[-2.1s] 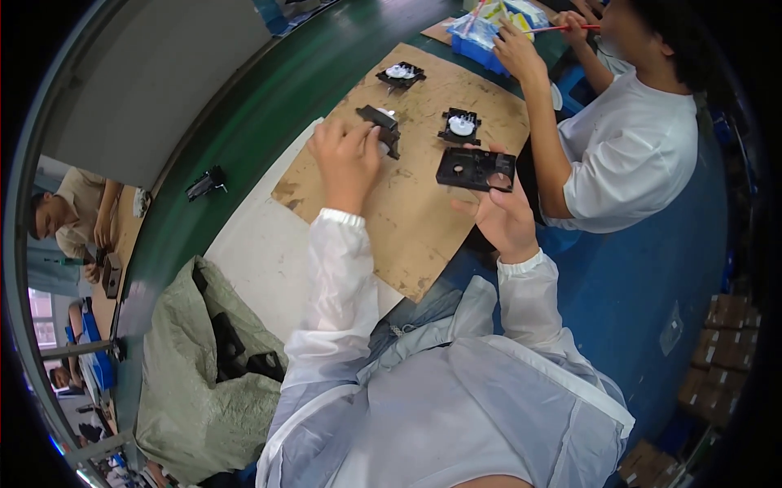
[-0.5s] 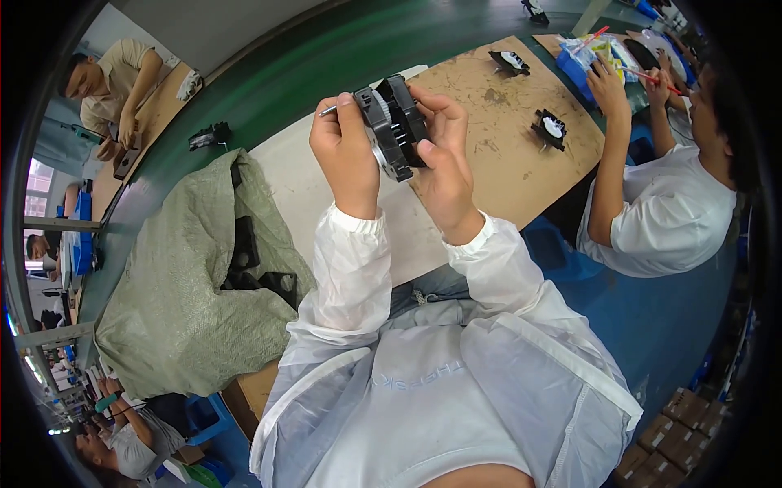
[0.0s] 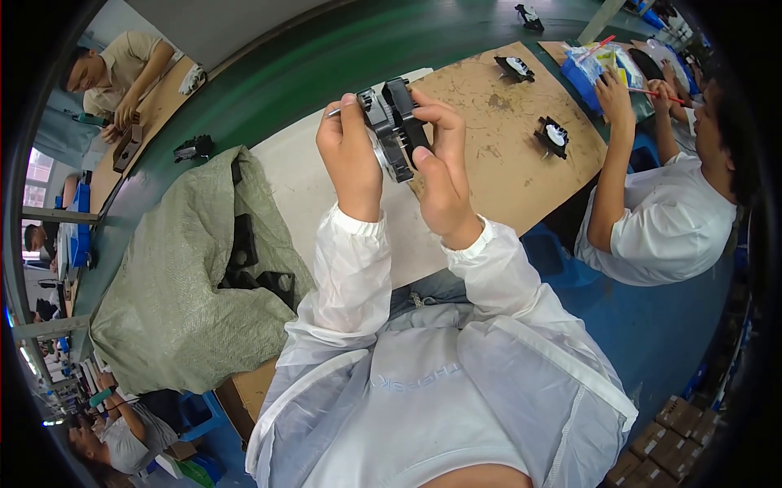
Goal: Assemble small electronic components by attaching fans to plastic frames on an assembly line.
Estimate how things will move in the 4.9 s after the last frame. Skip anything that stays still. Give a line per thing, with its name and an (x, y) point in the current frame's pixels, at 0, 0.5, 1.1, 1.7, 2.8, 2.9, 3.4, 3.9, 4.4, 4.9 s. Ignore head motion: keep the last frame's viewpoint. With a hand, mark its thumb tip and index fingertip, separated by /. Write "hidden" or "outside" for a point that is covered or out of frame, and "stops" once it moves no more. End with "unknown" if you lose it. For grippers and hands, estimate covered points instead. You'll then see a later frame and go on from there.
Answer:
black frame with white gears: (384, 132) (375, 133) (336, 150) (299, 78) (351, 36) stops
black plastic cover with holes: (407, 122) (389, 127) (361, 145) (303, 70) (336, 35) stops
black frame with white gears: hidden hidden hidden hidden (506, 82) (506, 82) (506, 82) (510, 100) (436, 110) (414, 130)
black plastic cover with holes: hidden hidden hidden hidden (459, 123) (465, 129) (534, 163) (557, 189) (507, 164) (464, 135)
left hand: (344, 102)/(365, 108) (341, 104)/(361, 107) (396, 146)/(380, 125) (256, 247)/(240, 234) (442, 102)/(441, 105) (446, 100)/(445, 103) (497, 126)/(483, 130) (480, 108)/(468, 112) (381, 87)/(391, 84) (346, 97)/(369, 98)
right hand: (420, 155)/(413, 107) (416, 157)/(408, 113) (429, 103)/(412, 80) (318, 51)/(320, 53) (476, 125)/(459, 107) (484, 130)/(469, 111) (558, 184)/(554, 164) (571, 203)/(565, 169) (493, 192)/(492, 143) (470, 156)/(477, 102)

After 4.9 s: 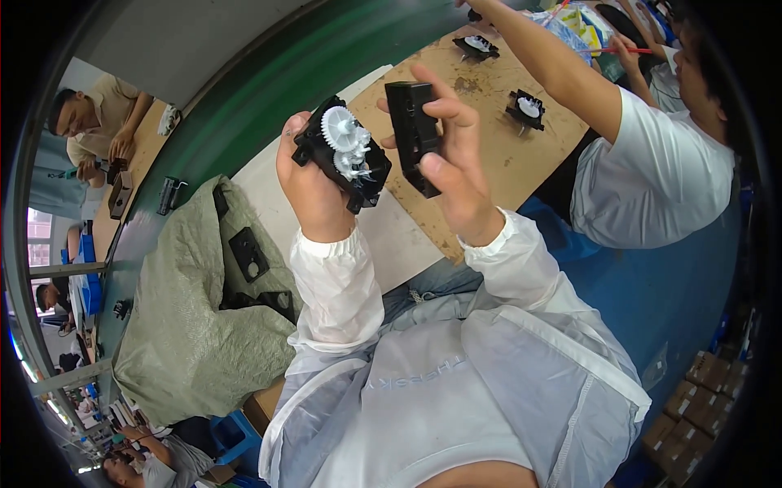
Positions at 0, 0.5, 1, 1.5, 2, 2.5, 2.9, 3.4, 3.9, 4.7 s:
black frame with white gears: (343, 151) (327, 168) (320, 176) (316, 175) (319, 173) (322, 174) (313, 171) (276, 185) (264, 209) (175, 185)
black plastic cover with holes: (413, 137) (325, 169) (262, 213) (241, 211) (234, 207) (258, 201) (273, 198) (278, 179) (277, 203) (170, 184)
black plastic cover with holes: (249, 254) (249, 254) (249, 254) (249, 254) (249, 254) (249, 254) (249, 254) (249, 254) (249, 254) (395, 119)
left hand: (293, 121)/(317, 116) (299, 123)/(318, 120) (309, 117)/(332, 118) (314, 118)/(335, 121) (318, 126)/(337, 127) (321, 125)/(338, 128) (323, 126)/(335, 129) (353, 141)/(335, 125) (336, 194)/(317, 173) (412, 145)/(387, 105)
right hand: (424, 158)/(421, 97) (384, 179)/(382, 120) (393, 177)/(398, 113) (397, 181)/(382, 117) (390, 187)/(369, 121) unknown

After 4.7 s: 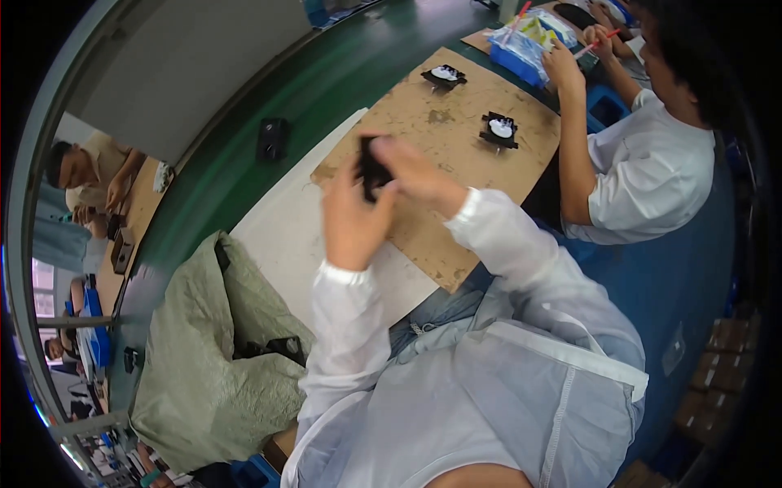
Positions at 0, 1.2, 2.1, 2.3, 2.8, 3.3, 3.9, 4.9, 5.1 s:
black frame with white gears: (444, 77) (388, 123) (289, 218) (285, 225) (290, 227) (294, 229) (275, 233) stops
black plastic cover with holes: (373, 167) (468, 125) (308, 199) (301, 209) (297, 216) (294, 226) (277, 236) (281, 225) (279, 227)
left hand: (393, 188)/(365, 153) (362, 107)/(358, 111) (252, 185)/(276, 182) (249, 190)/(273, 187) (256, 197)/(281, 192) (269, 196)/(292, 191) (280, 210)/(283, 192) (312, 229)/(282, 203) (326, 232)/(293, 200)
right hand: (378, 152)/(352, 142) (484, 98)/(446, 86) (318, 146)/(298, 148) (311, 158)/(294, 156) (308, 169)/(294, 160) (315, 172)/(298, 162) (308, 166)/(293, 146) (319, 169)/(305, 164) (326, 175)/(308, 171)

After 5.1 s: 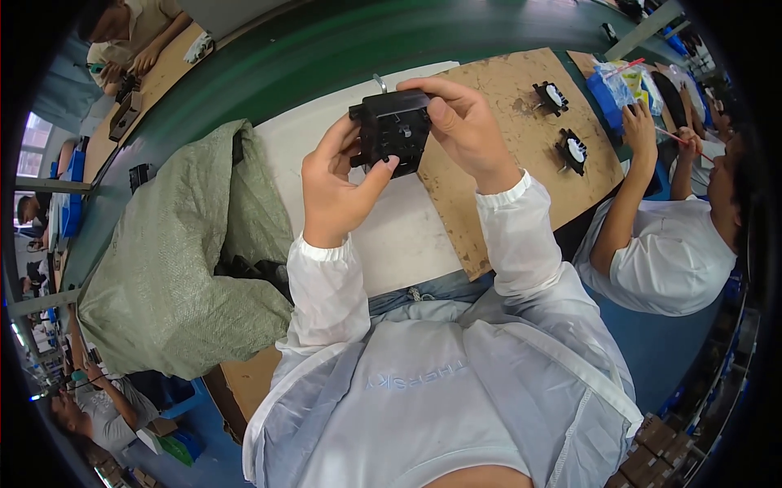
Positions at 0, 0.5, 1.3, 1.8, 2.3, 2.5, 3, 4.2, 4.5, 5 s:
black frame with white gears: (369, 134) (345, 49) (130, 195) stops
black plastic cover with holes: (397, 132) (351, 42) (124, 193) stops
black frame with white gears: (572, 150) (572, 150) (572, 150) (572, 150) (572, 140) (517, 136) (435, 146) (430, 154) (434, 158) (440, 136)
black plastic cover with holes: hidden hidden (450, 161) (628, 226) (631, 210) (632, 194) (525, 165) (498, 173) (492, 177) (512, 149)
left hand: (388, 163)/(367, 112) (276, 268)/(256, 236) (405, 119)/(388, 106) (552, 164)/(540, 167) (553, 131)/(546, 129) (470, 85)/(475, 89) (377, 96)/(393, 96) (372, 101)/(387, 103) (376, 105)/(388, 108) (407, 109)/(398, 91)
right hand: (427, 103)/(401, 90) (349, 29)/(351, 33) (380, 177)/(379, 114) (603, 214)/(588, 182) (598, 211)/(601, 184) (564, 192)/(568, 152) (481, 169)/(470, 137) (466, 181)/(451, 148) (467, 174)/(449, 150) (464, 162)/(437, 113)

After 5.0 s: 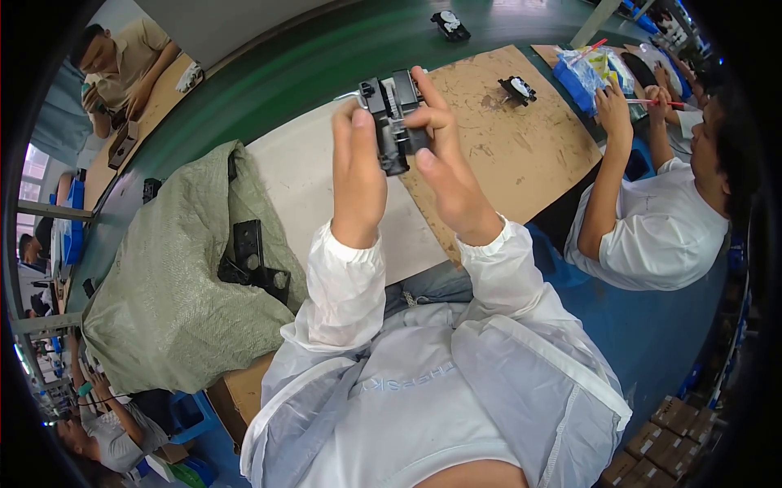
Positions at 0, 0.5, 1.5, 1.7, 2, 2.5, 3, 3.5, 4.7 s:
black frame with white gears: (382, 126) (382, 122) (419, 125) (420, 122) (420, 120) (365, 68) (317, 87) (135, 206) (135, 206)
black plastic cover with holes: (411, 112) (416, 131) (435, 134) (436, 131) (433, 123) (379, 69) (315, 78) (129, 206) (129, 206)
black frame with white gears: (518, 90) (518, 90) (518, 90) (518, 90) (518, 90) (518, 90) (518, 90) (518, 92) (277, 117)
black plastic cover with holes: (412, 139) (412, 139) (412, 139) (412, 139) (412, 139) (412, 139) (422, 133) (559, 165) hidden
small black plastic piece: hidden hidden hidden hidden hidden hidden (428, 143) (428, 143) (387, 90)
left hand: (372, 115)/(366, 102) (410, 171)/(378, 121) (410, 163)/(399, 129) (412, 161)/(402, 123) (412, 161)/(405, 114) (367, 85)/(350, 71) (354, 63)/(344, 61) (504, 103)/(495, 101) (216, 117)/(234, 106)
right hand: (423, 154)/(398, 116) (462, 94)/(422, 67) (457, 83)/(418, 97) (455, 79)/(419, 92) (461, 82)/(421, 79) (413, 71)/(416, 49) (437, 157)/(432, 116) (539, 189)/(564, 146) (385, 117)/(404, 107)

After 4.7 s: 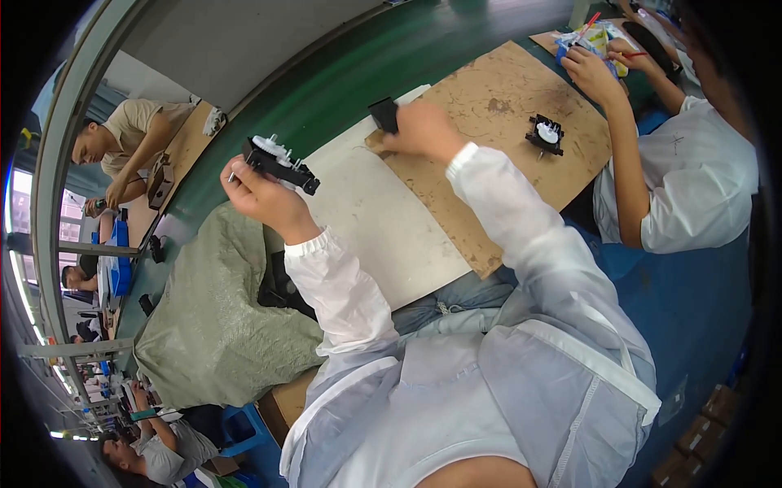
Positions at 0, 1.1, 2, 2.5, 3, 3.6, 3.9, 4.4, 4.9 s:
black frame with white gears: (280, 165) (282, 189) (288, 201) (294, 200) (290, 205) (282, 198) (295, 177) (332, 95) (368, 105)
black plastic cover with holes: hidden (346, 160) (315, 181) (311, 185) (302, 195) (300, 188) (308, 165) (335, 89) (362, 101)
small black plastic piece: (384, 115) (215, 198) stops
black plastic cover with holes: (280, 273) (280, 273) (280, 273) (280, 273) (280, 273) (280, 273) (280, 273) (265, 292) (474, 152)
left hand: (231, 170)/(245, 157) (245, 173)/(258, 163) (251, 171)/(268, 162) (260, 169)/(276, 160) (268, 173)/(282, 163) (348, 200)/(319, 168) (334, 209)/(304, 190) (287, 261)/(280, 259) (468, 144)/(461, 141)
right hand: (395, 138)/(411, 124) (374, 184)/(346, 131) (346, 182)/(321, 152) (340, 182)/(317, 156) (340, 193)/(316, 167) (359, 134)/(339, 129) (330, 119)/(320, 132) (334, 115)/(339, 101) (465, 180)/(489, 134)

